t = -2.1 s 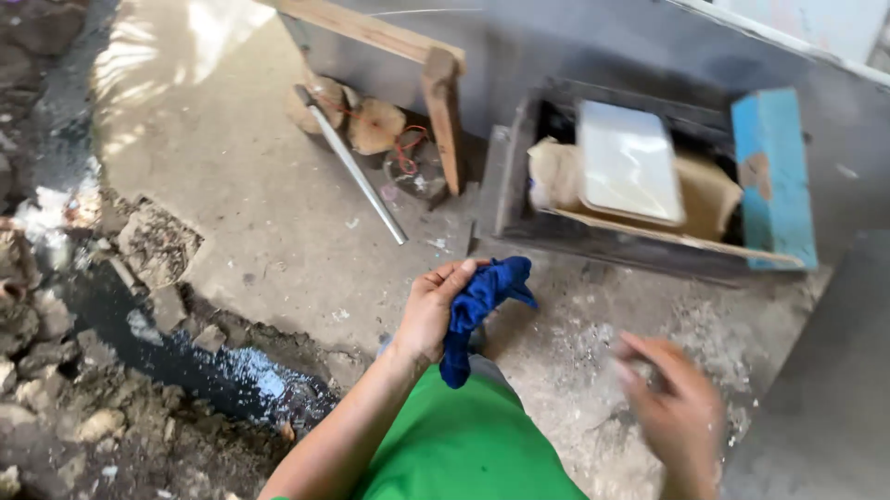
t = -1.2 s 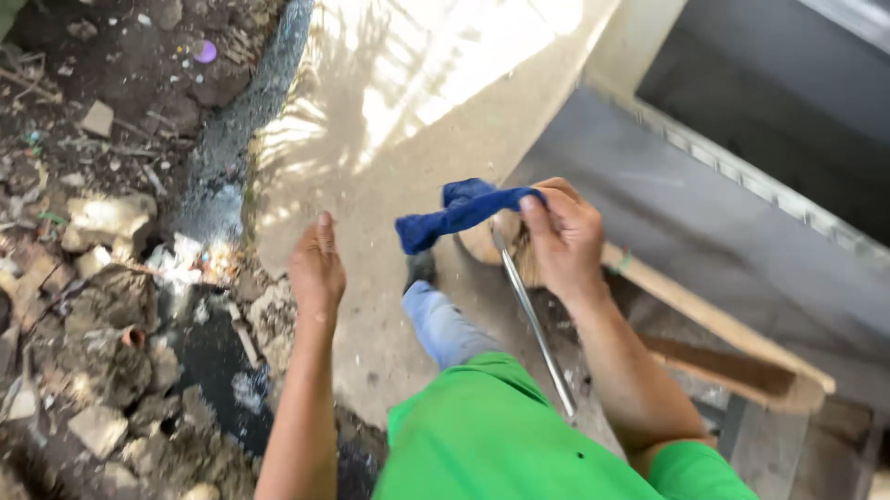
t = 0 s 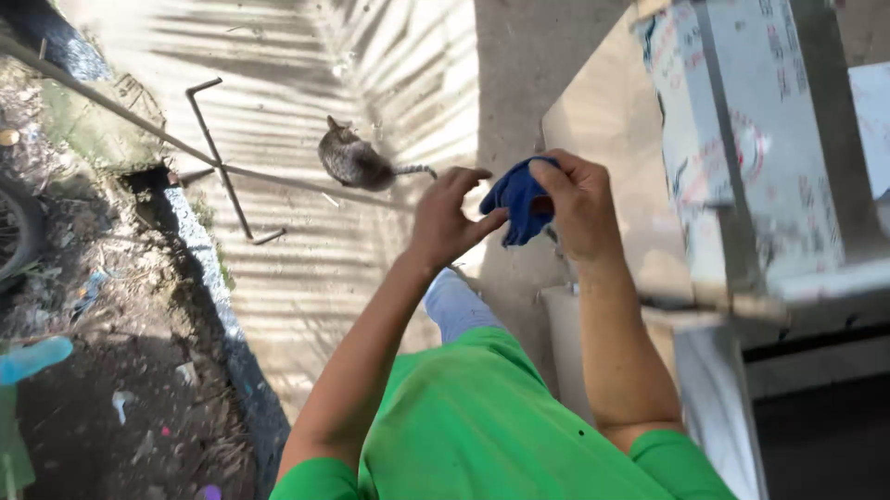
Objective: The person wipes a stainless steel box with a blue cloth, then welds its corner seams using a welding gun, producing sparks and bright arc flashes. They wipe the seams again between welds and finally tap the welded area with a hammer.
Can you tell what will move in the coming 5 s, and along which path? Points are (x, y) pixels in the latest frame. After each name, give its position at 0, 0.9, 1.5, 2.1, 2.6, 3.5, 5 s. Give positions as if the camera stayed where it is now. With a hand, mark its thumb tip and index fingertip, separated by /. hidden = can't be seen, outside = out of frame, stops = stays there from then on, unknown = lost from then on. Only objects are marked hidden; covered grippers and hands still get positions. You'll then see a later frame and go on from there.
blue cloth: (519, 199) outside outside outside outside outside outside
left hand: (503, 223)/(487, 191) outside outside outside outside outside outside
right hand: (541, 174)/(531, 185) outside outside outside outside outside outside

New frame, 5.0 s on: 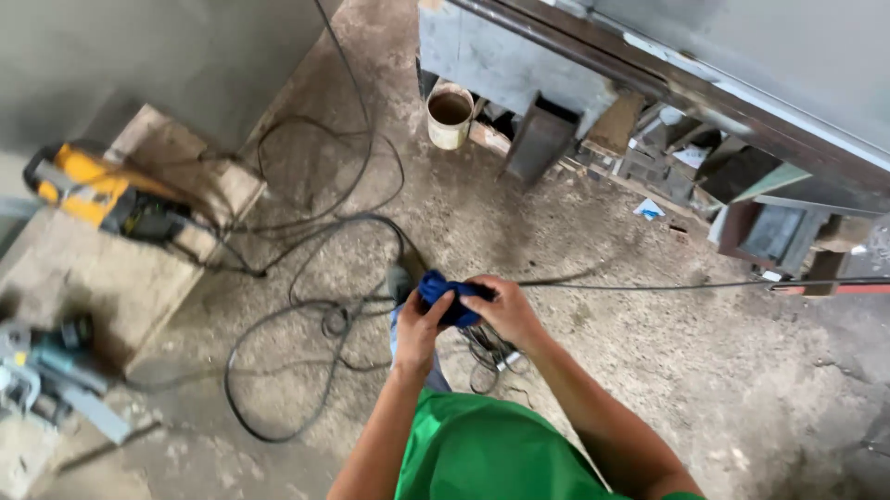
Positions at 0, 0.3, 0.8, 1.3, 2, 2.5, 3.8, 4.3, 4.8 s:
blue cloth: (451, 299) (437, 160) (456, 114) (465, 122) (455, 118) (450, 98) outside outside outside
left hand: (444, 296)/(442, 288) (436, 163)/(414, 157) (454, 139)/(444, 135) (444, 150)/(443, 149) (450, 102)/(450, 110) (437, 84)/(448, 84) outside outside outside
right hand: (465, 301)/(463, 289) (452, 167)/(454, 163) (457, 119)/(462, 111) (467, 119)/(471, 113) (479, 129)/(483, 131) (565, 231)/(562, 230) outside outside outside

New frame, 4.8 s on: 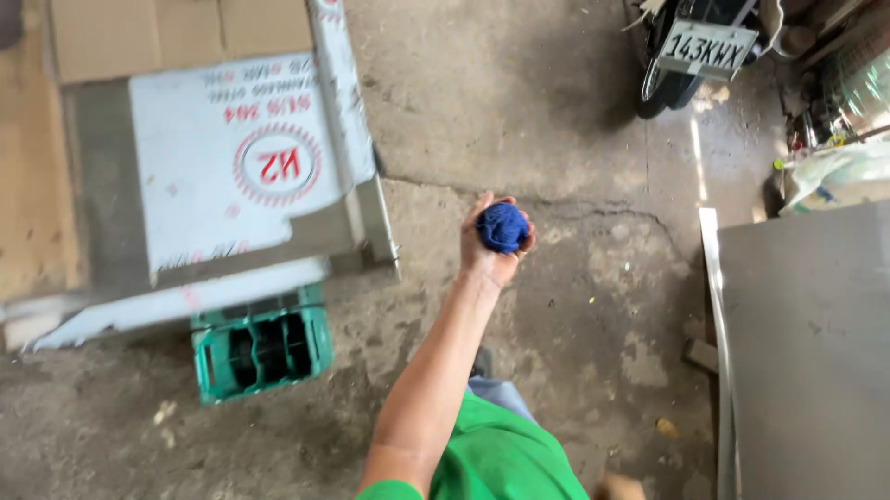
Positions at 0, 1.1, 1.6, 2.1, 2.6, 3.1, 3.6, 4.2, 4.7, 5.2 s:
blue cloth: (502, 228) outside outside outside outside outside outside outside outside outside
left hand: (484, 192)/(507, 199) outside outside outside outside outside outside outside outside outside
right hand: (611, 430)/(610, 440) outside outside outside outside outside outside outside outside outside

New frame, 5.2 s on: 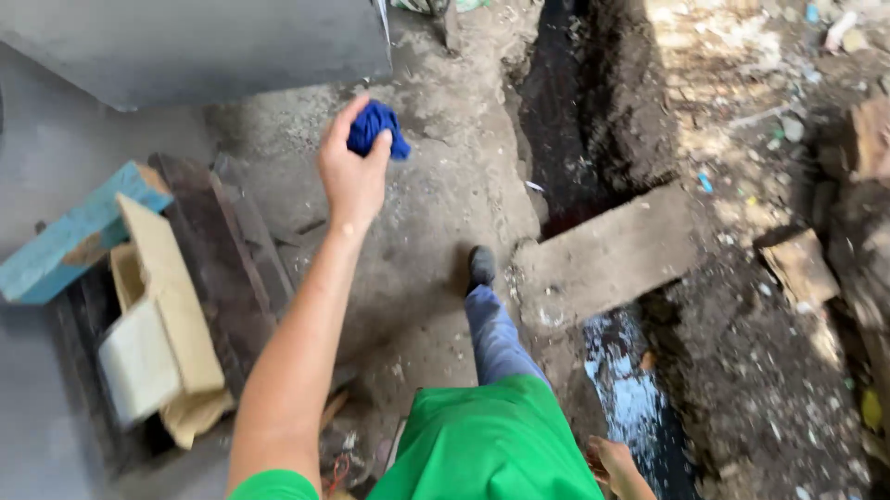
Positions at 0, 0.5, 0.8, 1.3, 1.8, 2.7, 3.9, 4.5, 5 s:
blue cloth: (377, 131) (351, 17) (366, 54) (362, 31) (372, 60) (382, 65) hidden outside outside
black welding electrode holder: hidden outside outside outside outside outside (523, 61) (494, 71) (434, 117)
left hand: (385, 135)/(364, 99) (378, 49)/(382, 30) (395, 74)/(392, 60) (393, 52)/(393, 38) (396, 83)/(394, 74) (403, 82)/(405, 72) (383, 57)/(379, 47) outside outside
right hand: (589, 438)/(586, 449) (580, 227)/(573, 232) (581, 264)/(576, 272) (556, 266)/(550, 272) (535, 145)/(537, 155) outside (529, 65)/(524, 67) (496, 80)/(497, 67) (425, 119)/(418, 128)

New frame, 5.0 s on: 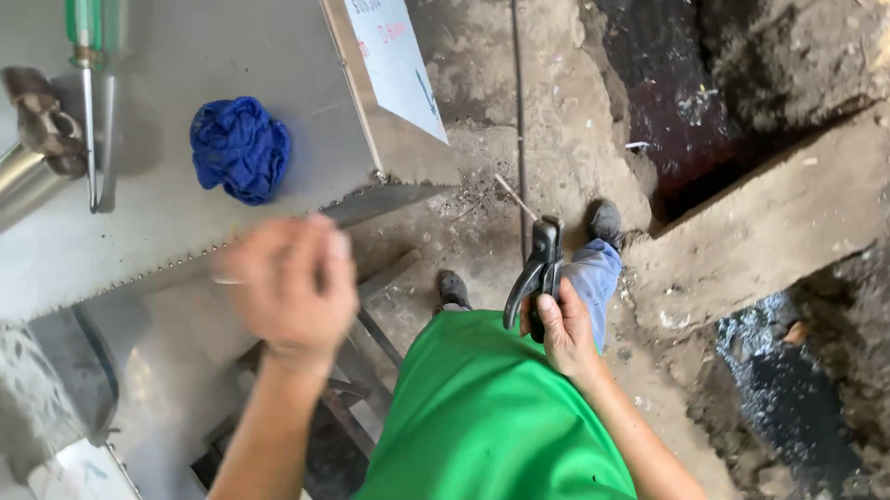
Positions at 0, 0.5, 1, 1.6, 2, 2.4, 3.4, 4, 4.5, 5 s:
black welding electrode holder: (544, 274) (540, 261) (515, 281) (480, 250) (468, 253) (464, 240) (446, 240) stops
left hand: (340, 225)/(323, 218) (406, 172)/(399, 211) (373, 212)/(381, 224) (466, 270)/(410, 204) (457, 280)/(426, 219) (450, 270)/(446, 261) (449, 274)/(414, 205) stops
right hand: (538, 298)/(527, 295) (553, 294)/(544, 292) (515, 309)/(502, 295) (488, 269)/(476, 271) (477, 267)/(461, 269) (473, 257)/(456, 257) (462, 256)/(449, 265) stops

